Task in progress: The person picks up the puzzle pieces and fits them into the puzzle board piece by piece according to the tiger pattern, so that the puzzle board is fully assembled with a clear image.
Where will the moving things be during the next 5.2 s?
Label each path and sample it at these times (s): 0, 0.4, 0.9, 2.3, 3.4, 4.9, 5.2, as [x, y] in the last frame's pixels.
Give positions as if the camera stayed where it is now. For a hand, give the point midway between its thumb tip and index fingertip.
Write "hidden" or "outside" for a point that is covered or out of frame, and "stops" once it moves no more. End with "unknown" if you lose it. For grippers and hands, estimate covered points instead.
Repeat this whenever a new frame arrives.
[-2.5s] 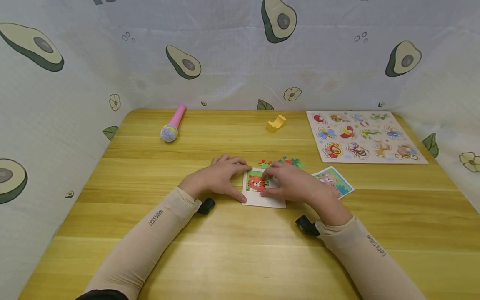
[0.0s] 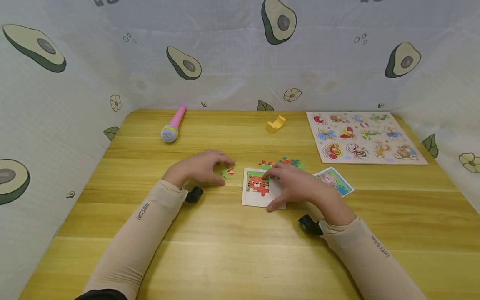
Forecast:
light green corner puzzle piece with tiger paw: [227, 173] [227, 174] [227, 176] [241, 184] [249, 194] stops
left hand: [238, 174] [238, 175] [236, 178] [249, 188] [259, 197] stops

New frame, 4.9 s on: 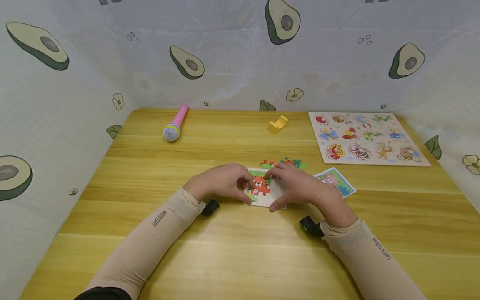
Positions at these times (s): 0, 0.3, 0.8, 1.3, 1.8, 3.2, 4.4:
left hand: [260, 199] [261, 198] [262, 198] [261, 196] [262, 198] [262, 197] [260, 188]
right hand: [275, 195] [275, 195] [276, 195] [275, 195] [275, 195] [275, 195] [297, 179]

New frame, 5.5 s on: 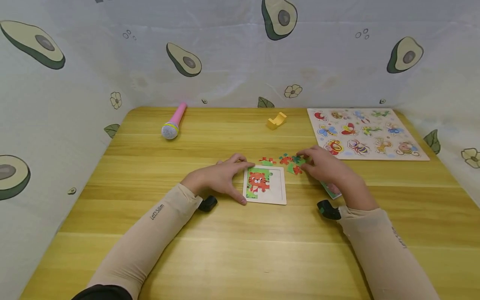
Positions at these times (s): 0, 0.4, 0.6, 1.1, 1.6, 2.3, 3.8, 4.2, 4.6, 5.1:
teal leaf puzzle piece: [297, 159] [298, 159] [298, 158] [299, 157] [300, 158] [299, 155] [275, 176] stops
right hand: [308, 162] [309, 160] [311, 156] [311, 157] [311, 160] [310, 155] [285, 176] [283, 177] [283, 178] [289, 174]

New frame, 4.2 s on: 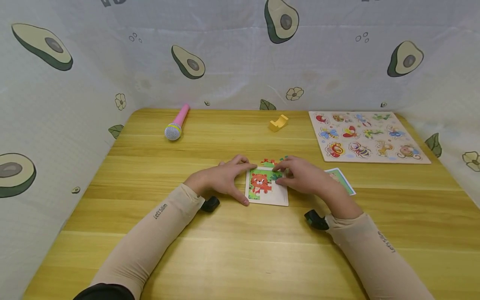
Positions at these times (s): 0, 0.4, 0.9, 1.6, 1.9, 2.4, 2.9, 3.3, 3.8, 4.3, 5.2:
right hand: [285, 178] [285, 179] [291, 175] [304, 173] [305, 174] [300, 165] [296, 162] [299, 162] [302, 161] stops

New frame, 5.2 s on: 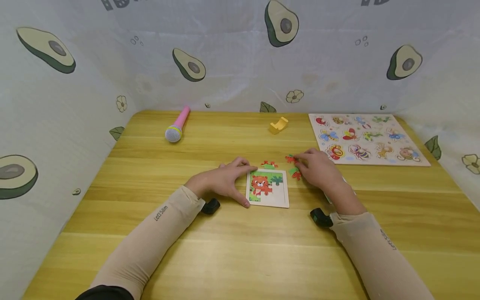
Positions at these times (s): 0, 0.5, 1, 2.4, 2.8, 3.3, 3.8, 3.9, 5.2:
orange tiger body puzzle piece: [291, 159] [292, 160] [292, 160] [280, 177] [278, 187] stops
small puzzle board with pink animal: [335, 188] [335, 188] [335, 188] [335, 188] [335, 188] [335, 188] [335, 188] [335, 188] [330, 196]
right hand: [305, 162] [305, 161] [306, 162] [293, 177] [290, 187] [285, 187] [284, 187] [284, 187] [293, 184]

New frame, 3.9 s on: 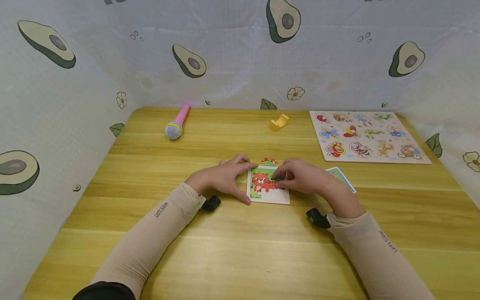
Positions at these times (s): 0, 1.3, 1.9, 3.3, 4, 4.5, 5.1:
green and orange corner puzzle piece: [296, 170] [296, 170] [296, 171] [294, 177] [294, 179] [293, 181] [283, 192]
small puzzle board with pink animal: [338, 178] [331, 193] [335, 188] stops
right hand: [284, 184] [293, 182] [304, 174] [302, 179] [302, 179] [304, 183] [293, 194]

